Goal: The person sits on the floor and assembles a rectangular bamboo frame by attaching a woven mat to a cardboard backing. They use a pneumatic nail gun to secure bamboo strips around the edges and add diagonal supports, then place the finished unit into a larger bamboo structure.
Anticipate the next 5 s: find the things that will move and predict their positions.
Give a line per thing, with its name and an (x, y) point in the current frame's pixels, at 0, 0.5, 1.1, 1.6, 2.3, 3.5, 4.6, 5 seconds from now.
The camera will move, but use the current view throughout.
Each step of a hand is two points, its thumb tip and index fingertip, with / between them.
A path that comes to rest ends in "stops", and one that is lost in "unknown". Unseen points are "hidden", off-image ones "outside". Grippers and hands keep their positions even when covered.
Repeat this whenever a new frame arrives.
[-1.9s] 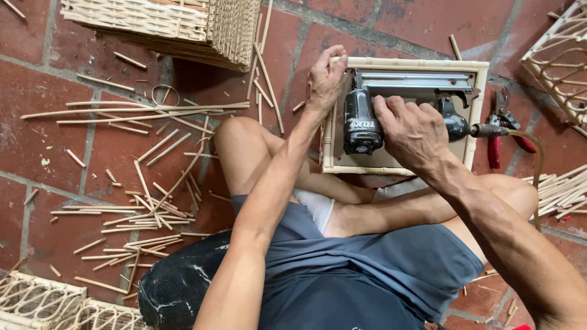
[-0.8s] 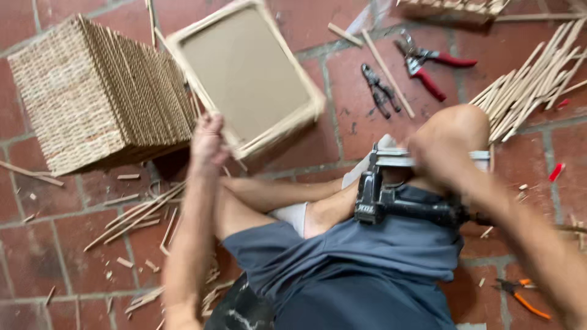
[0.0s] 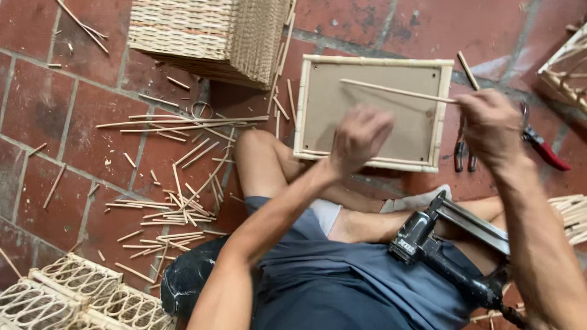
black pneumatic nail gun: (445, 249) (445, 249) (445, 249) (445, 249) (452, 251) (462, 119) (421, 107) (401, 104)
long thin bamboo strip: (399, 92) (395, 68) (395, 68) (390, 67) (377, 69) (377, 72) (375, 68) (370, 62)
left hand: (383, 129)/(384, 122) (374, 67)/(380, 63) (371, 70)/(381, 70) (380, 74)/(379, 75) (380, 81)/(393, 75) (381, 77)/(402, 72) (373, 61)/(375, 28) (355, 48)/(349, 20)
right hand: (466, 106)/(461, 106) (443, 66)/(443, 59) (436, 70)/(442, 60) (418, 70)/(409, 89) (429, 248)/(441, 225) (451, 134)/(451, 108) (422, 120)/(411, 95) (401, 116)/(391, 93)

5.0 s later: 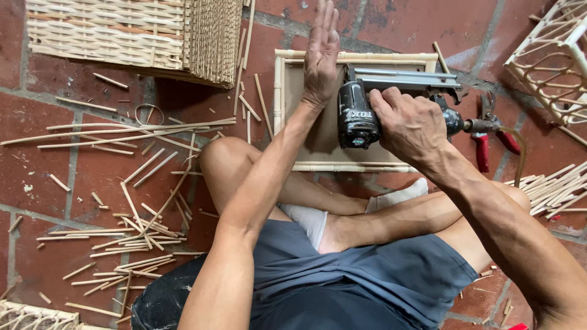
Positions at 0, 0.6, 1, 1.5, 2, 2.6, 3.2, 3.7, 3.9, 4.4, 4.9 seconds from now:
black pneumatic nail gun: (387, 106) (356, 108) (341, 104) (327, 113) (552, 270) (512, 295) (476, 318) stops
bamboo basket with woven base and cardboard backing: (353, 112) (359, 104) (360, 102) (361, 101) (349, 101) (356, 94) (348, 117) (345, 127) (358, 135) (385, 180) (377, 214)
left hand: (329, 37)/(321, 3) (292, 47)/(288, 39) (296, 44)/(295, 40) (295, 39)/(295, 34) (284, 95)/(280, 92) (378, 185)/(392, 171) (281, 130)/(283, 124) (295, 133)/(292, 121) (305, 142)/(300, 129) (318, 192)/(315, 180) (312, 227)/(304, 211)
right hand: (384, 116)/(373, 91) (363, 119)/(349, 93) (350, 111)/(338, 85) (338, 115)/(324, 88) (529, 272)/(542, 264) unknown

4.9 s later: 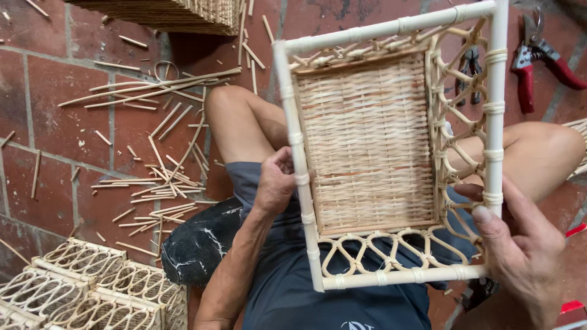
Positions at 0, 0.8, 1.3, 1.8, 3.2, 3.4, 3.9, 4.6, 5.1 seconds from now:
bamboo basket with woven base and cardboard backing: (381, 151) (287, 98) (156, 52) (164, 82) (203, 315) (198, 316) (208, 317) hidden hidden
left hand: (314, 171)/(308, 156) (233, 157)/(215, 146) (81, 222)/(47, 208) (234, 146)/(218, 103) (212, 267)/(214, 269) (209, 268)/(208, 269) (211, 290)/(213, 296) (259, 132)/(245, 120) (219, 51)/(207, 25)
right hand: (479, 209)/(485, 173) (393, 134)/(404, 82) (260, 62)/(248, 39) (232, 80)/(227, 62) (240, 213)/(227, 210) (264, 189)/(254, 186) (281, 178)/(270, 171) outside outside

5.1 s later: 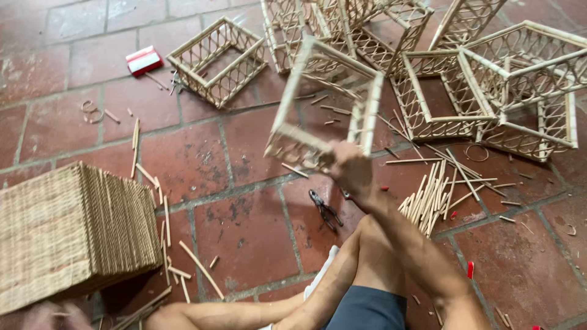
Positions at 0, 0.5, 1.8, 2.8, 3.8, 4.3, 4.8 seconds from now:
open rectangular bamboo lattice frame: (328, 105) (233, 215) hidden (260, 212) (261, 223) (261, 226) (265, 224)
brown cardboard backing panel: hidden (54, 228) (233, 210) (259, 210) (261, 222) stops
woven rectangular mat: hidden (54, 233) (81, 258) stops
left hand: (144, 293)/(131, 280) (77, 283)/(67, 266) (187, 176)/(182, 182) (230, 231)/(233, 222) (233, 254)/(229, 237) (232, 258)/(228, 241) (262, 211)/(229, 199)
right hand: (333, 155)/(329, 143) (262, 263)/(256, 253) (290, 217)/(287, 210) (292, 211)/(296, 208) (289, 197)/(286, 204) (288, 206)/(287, 207) (289, 207)/(289, 209)

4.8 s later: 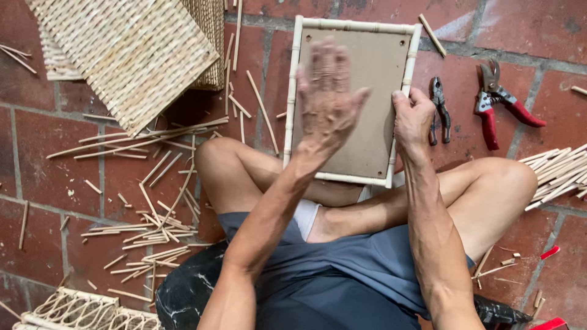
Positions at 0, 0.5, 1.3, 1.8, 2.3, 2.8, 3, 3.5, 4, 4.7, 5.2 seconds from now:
open rectangular bamboo lattice frame: (352, 101) (351, 107) (353, 101) (353, 98) (351, 99) (351, 101) (352, 99) (350, 106) (349, 116) (348, 110) (348, 110)
brown cardboard backing panel: (352, 103) (351, 107) (353, 103) (353, 99) (351, 100) (351, 101) (352, 99) (350, 106) (349, 116) (348, 110) (348, 110)
black-handled pliers: (438, 110) (438, 110) (441, 113) outside (346, 25) (415, 72) (408, 62) (403, 63) (376, 186) (439, 116) (443, 120)
left hand: (366, 88)/(336, 51) (368, 94)/(360, 67) (365, 101)/(360, 75) (369, 100)/(362, 71) (365, 97)/(362, 68) (362, 93)/(359, 69) (359, 89)/(361, 65) (374, 91)/(366, 64) (382, 100)/(372, 69) (356, 98)/(360, 82) (368, 80)/(361, 80)
right hand: (397, 95)/(392, 96) (450, 99)/(427, 110) (434, 132)/(450, 121) (372, 7)/outside (360, 38)/(362, 32) (427, 90)/(431, 85) (412, 79)/(420, 78) (403, 81)/(404, 77) (396, 198)/(405, 196) (442, 131)/(461, 126) (497, 201)/(497, 209)

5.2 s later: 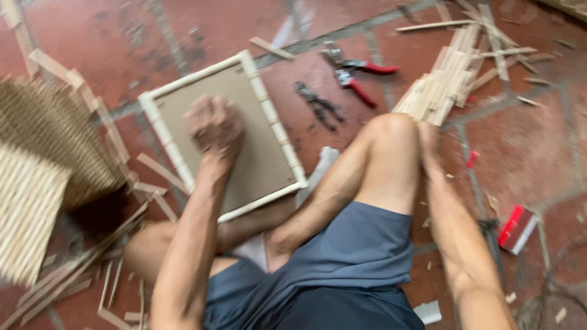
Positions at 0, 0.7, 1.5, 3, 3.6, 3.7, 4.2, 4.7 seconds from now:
black pneumatic nail gun: (488, 240) (488, 240) (488, 240) (470, 234) (499, 192) (488, 172) (313, 117) (283, 109)
short thin bamboo strip: hidden (265, 39) (202, 72) (202, 72) (196, 83) (196, 82) stops
left hand: (229, 105)/(222, 108) (233, 91)/(215, 75) (237, 87)/(210, 61) (235, 89)/(215, 65) (233, 94)/(211, 67) (234, 94)/(212, 67) (234, 92)/(213, 66) (236, 92)/(219, 66)
right hand: (405, 136)/(409, 142) (304, 48)/(301, 50) (256, 23)/(254, 23) (449, 226)/(454, 234) (483, 199)/(509, 204) (470, 184)/(485, 180) (305, 131)/(296, 104) (278, 116)/(272, 103)

